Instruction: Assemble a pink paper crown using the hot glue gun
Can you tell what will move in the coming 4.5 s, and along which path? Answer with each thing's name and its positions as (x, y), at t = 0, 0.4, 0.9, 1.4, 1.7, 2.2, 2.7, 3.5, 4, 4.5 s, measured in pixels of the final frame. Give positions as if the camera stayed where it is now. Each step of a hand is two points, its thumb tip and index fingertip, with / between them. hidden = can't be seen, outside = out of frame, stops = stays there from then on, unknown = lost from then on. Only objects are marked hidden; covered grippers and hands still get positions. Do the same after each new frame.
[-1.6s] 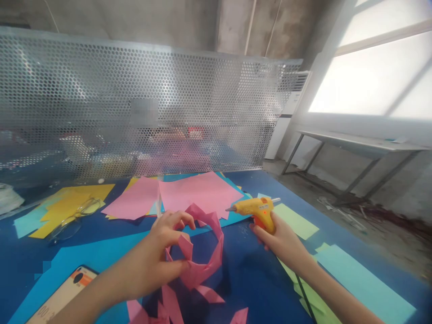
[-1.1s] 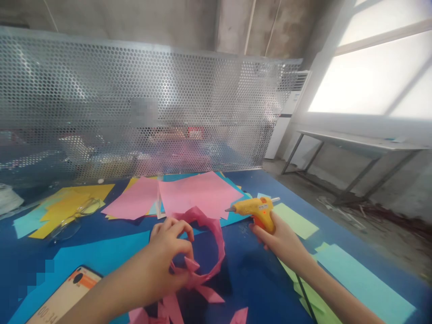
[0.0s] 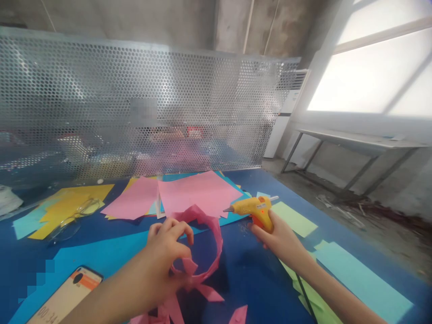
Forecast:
yellow hot glue gun: (254, 209) (254, 208) (255, 208) (256, 208) (256, 207) (286, 238) (269, 293) (271, 305) (269, 304) (265, 301)
pink paper crown ring: (194, 245) (193, 245) (176, 235) stops
folded pink paper spike: (210, 293) (210, 293) (210, 293) (210, 293) (214, 304) (197, 262) (199, 269) (197, 274) (198, 276) (199, 282)
left hand: (183, 277)/(188, 282) (176, 272)/(184, 281) (170, 264)/(177, 248) (195, 305)/(211, 271) (196, 306)/(210, 303) (200, 240)/(184, 257) (202, 251)/(185, 266) (201, 253)/(182, 268) (203, 253)/(184, 269) (207, 267)/(186, 275)
right hand: (250, 223)/(258, 223) (250, 222)/(257, 224) (250, 223)/(258, 223) (251, 221)/(258, 221) (250, 221)/(258, 221) (259, 239)/(274, 232) (252, 257)/(259, 264) (269, 272)/(265, 275) (258, 261)/(261, 275) (251, 260)/(258, 277)

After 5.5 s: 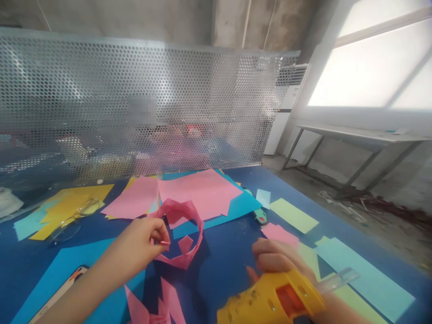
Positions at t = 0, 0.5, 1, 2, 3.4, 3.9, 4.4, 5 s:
pink paper crown ring: (175, 233) (176, 233) (174, 236) (178, 239) (189, 235) stops
folded pink paper spike: (163, 243) (164, 251) (162, 257) (165, 265) (220, 231) (220, 231) (220, 231) (222, 221)
folded pink paper spike: hidden hidden hidden hidden (162, 312) (163, 294) (163, 279) (180, 270)
left hand: (167, 244)/(166, 246) (166, 251)/(165, 254) (158, 260)/(163, 261) (156, 268)/(167, 272) unknown

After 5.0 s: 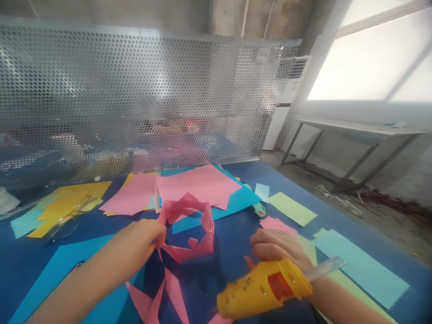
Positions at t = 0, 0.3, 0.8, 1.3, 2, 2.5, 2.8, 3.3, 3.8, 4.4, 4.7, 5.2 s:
yellow hot glue gun: (265, 287) (264, 286) (266, 266) (253, 260) (253, 263) (248, 251) (241, 257) (242, 260) (242, 264) stops
folded pink paper spike: (221, 215) (221, 210) (225, 204) stops
folded pink paper spike: (179, 264) (186, 260) (195, 266) (192, 260) (189, 260) (190, 263) (190, 267) (191, 272) (187, 262) (183, 252) (185, 252) (187, 260)
right hand: (250, 250)/(255, 261) (250, 250)/(256, 261) (256, 239)/(260, 248) (253, 239)/(253, 246) (251, 240)/(249, 244) (244, 243)/(245, 241) (241, 248)/(242, 249) (241, 250)/(241, 251) (246, 247)/(245, 250) stops

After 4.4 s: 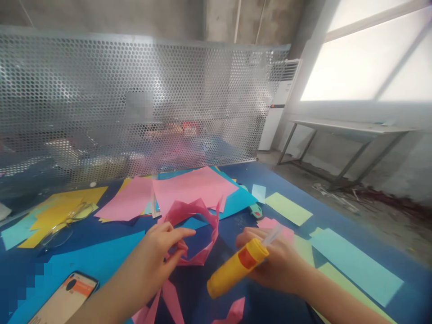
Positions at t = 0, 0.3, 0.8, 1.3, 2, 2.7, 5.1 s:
folded pink paper spike: (180, 257) (180, 257) (182, 265) (185, 266) (188, 267) (183, 268) (192, 265)
left hand: (179, 246)/(196, 234) (179, 250)/(198, 237) (188, 265)/(202, 248) (183, 266)/(190, 269) (184, 268)/(187, 272) (190, 271)/(190, 271) (149, 318)/(162, 311)

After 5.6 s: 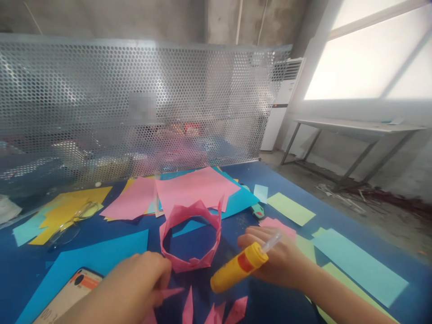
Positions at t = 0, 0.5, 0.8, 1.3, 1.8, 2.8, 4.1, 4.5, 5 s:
yellow hot glue gun: (239, 266) (237, 266) (245, 267) (249, 270) (249, 276) (252, 283) (246, 287) stops
pink paper crown ring: (190, 238) (194, 238) (202, 245) stops
folded pink paper spike: (169, 293) (178, 288) (201, 290) (195, 293) (193, 296) (193, 301) (172, 243) (185, 264) (184, 273)
left hand: (151, 293)/(159, 295) (174, 287)/(179, 293) (190, 290)/(188, 299) (195, 283)/(190, 292) (191, 287)/(188, 293) (187, 288)/(191, 292) (176, 247)/(181, 244) (180, 261)/(184, 269) (182, 266)/(190, 284)
right hand: (243, 247)/(244, 254) (244, 245)/(245, 254) (249, 245)/(249, 252) (251, 245)/(247, 250) (249, 246)/(241, 247) (245, 255)/(243, 254) stops

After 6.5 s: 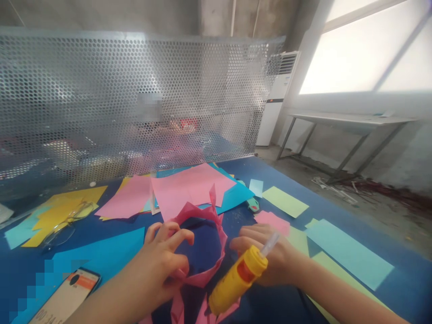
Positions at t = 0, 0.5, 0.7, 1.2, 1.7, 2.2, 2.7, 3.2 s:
yellow hot glue gun: (238, 280) (238, 278) (240, 277) (246, 280) (259, 297) (256, 288) (260, 294) (248, 287)
folded pink paper spike: (145, 319) (145, 319) (145, 319) (145, 310) (169, 298) (170, 293) stops
left hand: (170, 270)/(179, 283) (166, 283)/(194, 249) (152, 255)/(152, 252) (146, 300)/(140, 314) (182, 271)/(170, 275) (184, 265)/(173, 272) (184, 268)/(173, 276) (183, 265)/(178, 270)

